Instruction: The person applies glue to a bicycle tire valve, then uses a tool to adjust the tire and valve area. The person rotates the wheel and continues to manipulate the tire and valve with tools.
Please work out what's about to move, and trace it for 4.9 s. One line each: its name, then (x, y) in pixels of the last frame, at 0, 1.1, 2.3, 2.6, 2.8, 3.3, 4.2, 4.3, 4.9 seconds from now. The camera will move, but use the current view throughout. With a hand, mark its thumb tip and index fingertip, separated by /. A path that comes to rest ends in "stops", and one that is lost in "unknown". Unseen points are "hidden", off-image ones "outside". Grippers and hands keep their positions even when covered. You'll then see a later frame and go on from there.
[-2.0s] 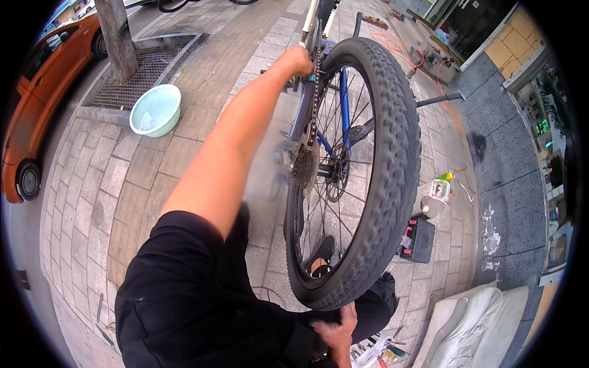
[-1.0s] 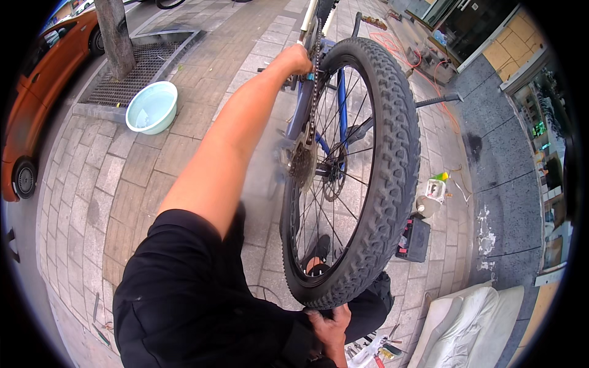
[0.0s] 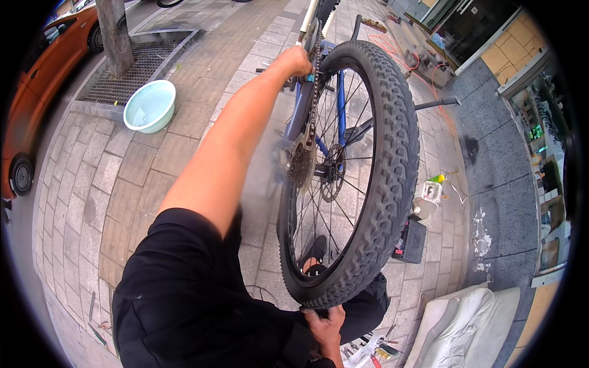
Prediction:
bicycle rear wheel with knobby black tire: (347, 174) (348, 174) (352, 176) (344, 170) (327, 166) (328, 173) (338, 203) (333, 207) (285, 179)
thin silver metal rod tool: hidden hidden hidden hidden hidden hidden (305, 219) (301, 214) (274, 208)
left hand: (312, 70)/(300, 65) (308, 70)/(301, 66) (318, 72)/(310, 66) (297, 72)/(289, 74) (271, 112)/(267, 118) (314, 216)/(313, 230) (314, 226)/(311, 242) (306, 224)/(305, 234) (278, 221)/(278, 216)
right hand: (302, 307)/(314, 295) (297, 294)/(304, 279) (359, 100)/(357, 91) (366, 105)/(360, 95) (363, 142)/(365, 114) (331, 225)/(336, 208) (315, 262)/(313, 249) (322, 266)/(320, 256) (324, 301)/(323, 302)

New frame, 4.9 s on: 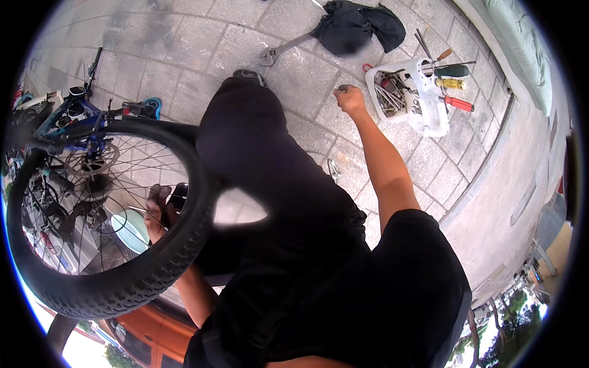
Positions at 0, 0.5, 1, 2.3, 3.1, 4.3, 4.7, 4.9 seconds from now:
bicycle rear wheel with knobby black tire: (109, 212) (109, 209) (107, 210) (115, 227) (113, 126) (107, 125) (107, 135) (105, 133)
thin silver metal rod tool: (140, 209) hidden hidden (151, 198) (163, 166) (159, 166) (157, 174) (157, 172)
left hand: (149, 207)/(157, 188) (143, 208)/(148, 193) (144, 216)/(151, 194) (159, 191)/(172, 180) (171, 169)/(183, 163) (170, 170)/(179, 162) (166, 176)/(176, 167) (167, 176)/(177, 167)
right hand: (336, 92)/(339, 91) (348, 152)/(349, 153) (334, 124)/(334, 121) (305, 22)/(313, 25) (176, 171)/(186, 168) (183, 176)/(187, 173) stops

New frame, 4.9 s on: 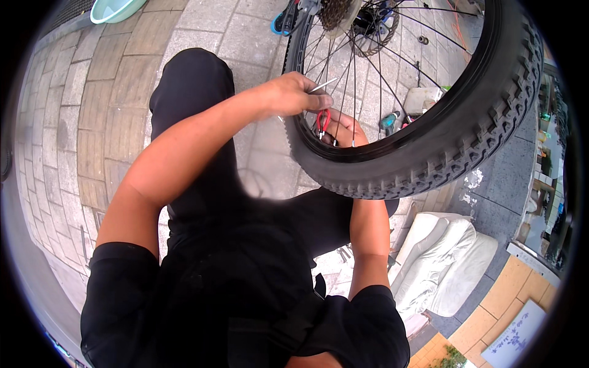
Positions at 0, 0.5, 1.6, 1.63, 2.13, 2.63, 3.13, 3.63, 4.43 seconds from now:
bicycle rear wheel with knobby black tire: (402, 74) (402, 73) (404, 76) (404, 76) (405, 78) (402, 75) (403, 75) (401, 74) (358, 23)
thin silver metal rod tool: (322, 85) (323, 85) (323, 87) (323, 88) (326, 85) (325, 83) (328, 84) (322, 88) (309, 90)
small red spoke wrench: (323, 121) (321, 125) (321, 119) (320, 119) (324, 122) (341, 109) (321, 122) (326, 122) (305, 114)
left hand: (329, 105)/(323, 108) (328, 105)/(324, 107) (325, 102)/(317, 108) (326, 103)/(318, 109) (326, 103)/(320, 108) (326, 101)/(322, 107) (331, 102)/(326, 108) (322, 114)/(336, 111) (309, 111)/(303, 101)
right hand: (323, 117)/(315, 117) (320, 117)/(318, 128) (315, 123)/(325, 126) (319, 123)/(324, 129) (317, 122)/(317, 125) (349, 106)/(339, 112) (326, 118)/(328, 126) (329, 122)/(315, 117) (309, 125)/(305, 118)

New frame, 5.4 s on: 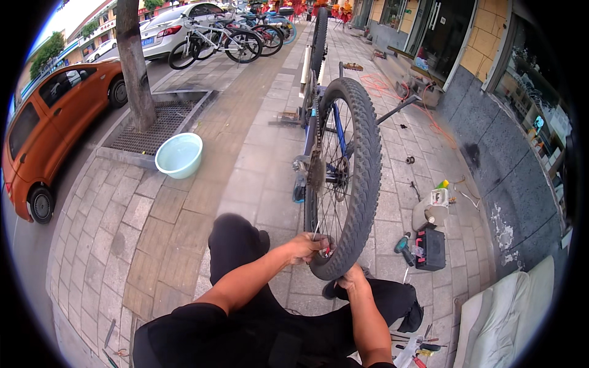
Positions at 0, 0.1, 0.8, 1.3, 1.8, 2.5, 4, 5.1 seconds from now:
bicycle rear wheel with knobby black tire: (342, 178) (342, 178) (348, 178) (366, 197) (361, 184) (350, 163) (351, 162) (348, 177)
thin silver metal rod tool: (317, 230) (316, 230) (298, 220) (297, 173) (295, 128) (314, 111) stops
small red spoke wrench: (327, 251) (327, 250) (339, 235) hidden hidden hidden hidden hidden
left hand: (329, 241)/(333, 244) (329, 241)/(331, 245) (294, 224)/(297, 225) (276, 159)/(276, 154) (290, 130)/(287, 131) (314, 112)/(310, 112) (312, 113)/(307, 113) (309, 113)/(306, 112)
right hand: (332, 248)/(326, 248) (331, 248)/(326, 248) (341, 235)/(340, 240) (350, 250)/(348, 252) (384, 266)/(380, 260) (349, 261)/(371, 240) (337, 266)/(359, 240) (327, 302)/(343, 282)

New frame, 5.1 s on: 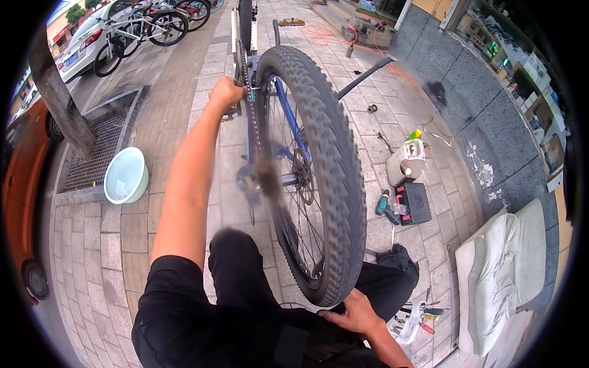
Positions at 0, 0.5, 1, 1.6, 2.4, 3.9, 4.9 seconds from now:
right hand: (322, 315)/(332, 287) (327, 320)/(343, 280) (324, 311)/(333, 289) (320, 310)/(325, 291) (322, 312)/(326, 289) (322, 316)/(339, 283) (320, 318)/(332, 284)

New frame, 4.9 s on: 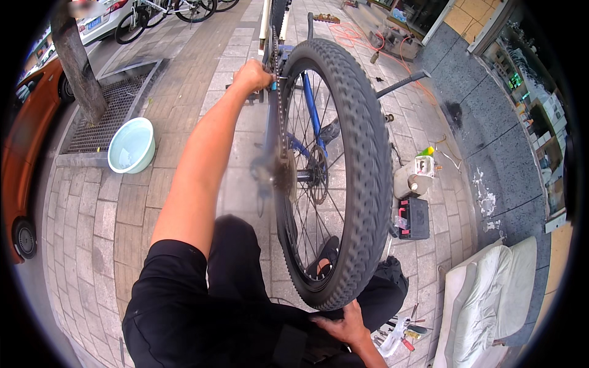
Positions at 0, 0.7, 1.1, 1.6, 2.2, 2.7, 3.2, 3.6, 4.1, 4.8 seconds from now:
right hand: (311, 320)/(329, 287) (312, 314)/(320, 295) (309, 312)/(318, 291) (309, 310)/(316, 292) (312, 313)/(321, 293) (308, 314)/(318, 293) (312, 308)/(317, 294) (309, 314)/(320, 292) (310, 309)/(316, 294) (309, 308)/(314, 297)

